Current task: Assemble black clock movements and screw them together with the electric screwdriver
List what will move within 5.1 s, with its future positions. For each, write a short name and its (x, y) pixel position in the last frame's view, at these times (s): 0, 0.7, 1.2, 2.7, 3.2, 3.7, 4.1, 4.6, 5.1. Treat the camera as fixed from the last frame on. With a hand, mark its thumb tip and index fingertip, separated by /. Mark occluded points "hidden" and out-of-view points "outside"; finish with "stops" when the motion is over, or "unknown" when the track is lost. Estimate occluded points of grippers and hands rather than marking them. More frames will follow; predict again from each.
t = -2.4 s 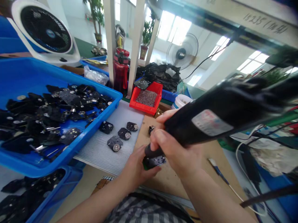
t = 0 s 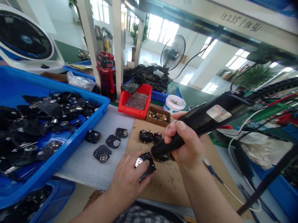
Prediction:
black electric screwdriver: (203, 121) (191, 123) (236, 131) outside outside (269, 181) (278, 198) stops
black clock movement: (146, 164) (146, 165) (146, 165) (140, 162) (208, 156) (208, 149) (223, 155) (201, 173) (169, 199)
green solder wire spool: hidden hidden hidden (136, 174) (194, 165) (199, 159) (210, 162) (205, 159) (205, 159)
test plug with white cable: (208, 165) (208, 165) (208, 165) (208, 165) (208, 165) (208, 165) (207, 159) (229, 159) (188, 211)
left hand: (148, 171)/(149, 164) (148, 170)/(149, 164) (149, 169)/(149, 164) (144, 173)/(145, 161) (205, 167)/(212, 158) (212, 155)/(209, 144) (226, 162)/(226, 146) unknown
right hand: (177, 122)/(176, 117) (155, 133)/(161, 128) (195, 135)/(191, 127) outside/(259, 138) (295, 187)/(289, 189) (260, 179)/(265, 175) (220, 167)/(218, 157) (238, 166)/(228, 153) (197, 222)/(194, 204)

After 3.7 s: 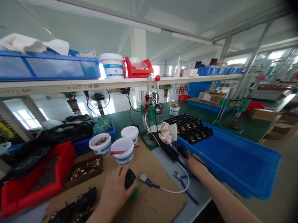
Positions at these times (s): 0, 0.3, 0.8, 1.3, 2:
black electric screwdriver: (187, 157) (193, 168) stops
black clock movement: (129, 178) (130, 180) outside outside outside
test plug with white cable: (146, 180) (145, 181) (142, 176) outside outside
right hand: (185, 159)/(185, 153) (152, 181)/(149, 171) (142, 181)/(139, 172) outside outside

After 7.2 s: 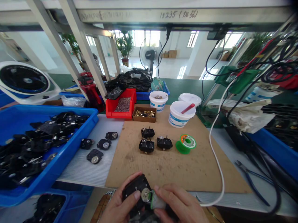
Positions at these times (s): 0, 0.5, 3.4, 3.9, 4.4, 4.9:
black clock movement: (164, 143) (164, 143) (151, 197) (146, 193) (143, 190) (141, 188)
left hand: (139, 190)/(140, 175) (139, 191)/(138, 176) (154, 200)/(163, 204) unknown

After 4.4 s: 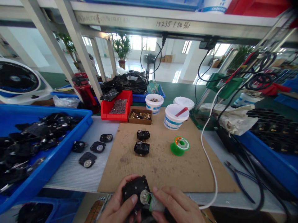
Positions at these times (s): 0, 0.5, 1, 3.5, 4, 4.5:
black clock movement: (142, 148) (142, 148) (142, 148) (142, 148) (143, 199) (132, 190)
left hand: (136, 195)/(135, 180) (135, 190)/(134, 179) (137, 189)/(134, 177) (70, 218)/(75, 212) (126, 207)/(140, 186) (125, 194)/(126, 176)
right hand: (158, 210)/(152, 192) (156, 206)/(150, 190) (153, 195)/(152, 209) unknown

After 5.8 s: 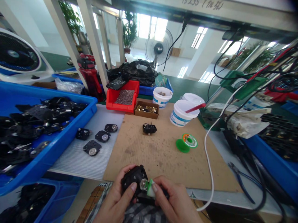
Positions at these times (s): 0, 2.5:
black clock movement: (149, 128) (128, 181)
left hand: (136, 179)/(134, 168) (124, 181)/(124, 171)

